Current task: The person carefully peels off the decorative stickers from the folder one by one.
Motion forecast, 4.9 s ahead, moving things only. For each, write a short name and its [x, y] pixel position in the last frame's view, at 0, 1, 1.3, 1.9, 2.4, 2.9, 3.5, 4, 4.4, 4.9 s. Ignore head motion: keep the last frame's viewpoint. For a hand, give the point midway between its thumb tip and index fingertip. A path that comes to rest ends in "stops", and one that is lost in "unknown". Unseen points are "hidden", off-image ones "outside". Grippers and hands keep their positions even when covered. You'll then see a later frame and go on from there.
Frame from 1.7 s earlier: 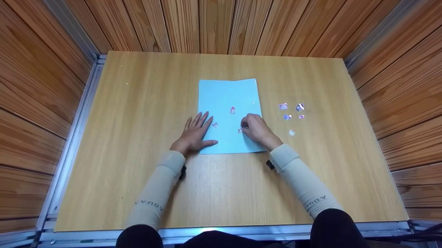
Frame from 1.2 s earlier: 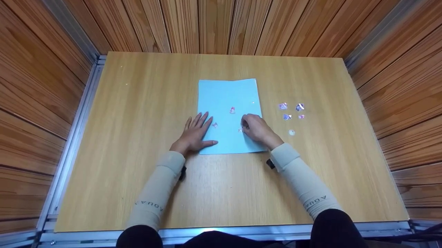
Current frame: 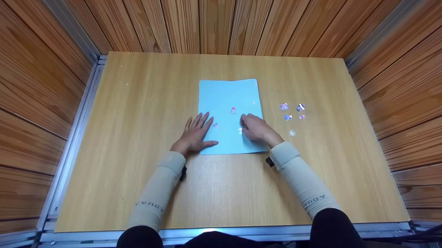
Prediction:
shiny pink-purple sticker: [241, 131] [242, 131] [241, 130] [241, 131] [242, 128] [242, 128] [250, 127] [261, 126] [273, 126] [283, 143]
right hand: [245, 127] [246, 128] [246, 127] [246, 128] [247, 124] [248, 125] [255, 126] [266, 126] [279, 126] [288, 142]

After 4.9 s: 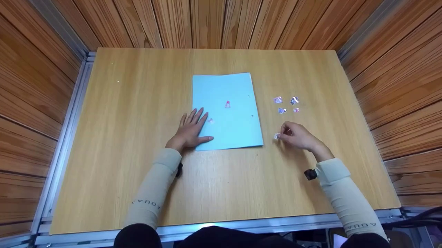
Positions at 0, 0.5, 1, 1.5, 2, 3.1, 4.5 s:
right hand: [283, 135] [283, 142] [282, 142] [282, 142] [283, 140] [259, 116] [234, 104]

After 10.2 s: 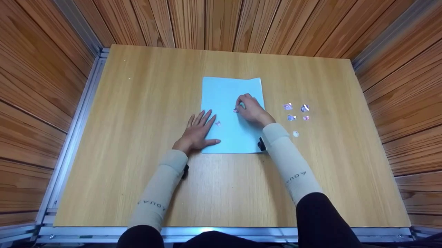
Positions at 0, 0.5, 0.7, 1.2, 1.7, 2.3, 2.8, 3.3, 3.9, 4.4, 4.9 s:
pink-topped figure sticker: [236, 110] [237, 110] [237, 110] [236, 111] [239, 115] [252, 121] [261, 127] [270, 143] [274, 163] stops
right hand: [240, 108] [241, 105] [240, 106] [240, 106] [242, 111] [255, 117] [265, 123] [273, 140] [277, 161] stops

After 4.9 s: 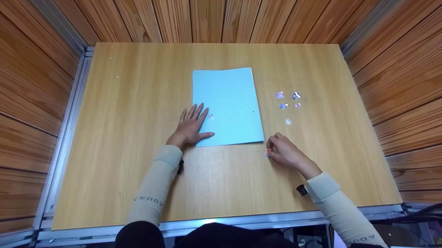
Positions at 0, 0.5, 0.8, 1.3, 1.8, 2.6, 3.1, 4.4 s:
right hand: [270, 151] [270, 150] [270, 150] [263, 137] [246, 125] [229, 116] [222, 114] [214, 115]

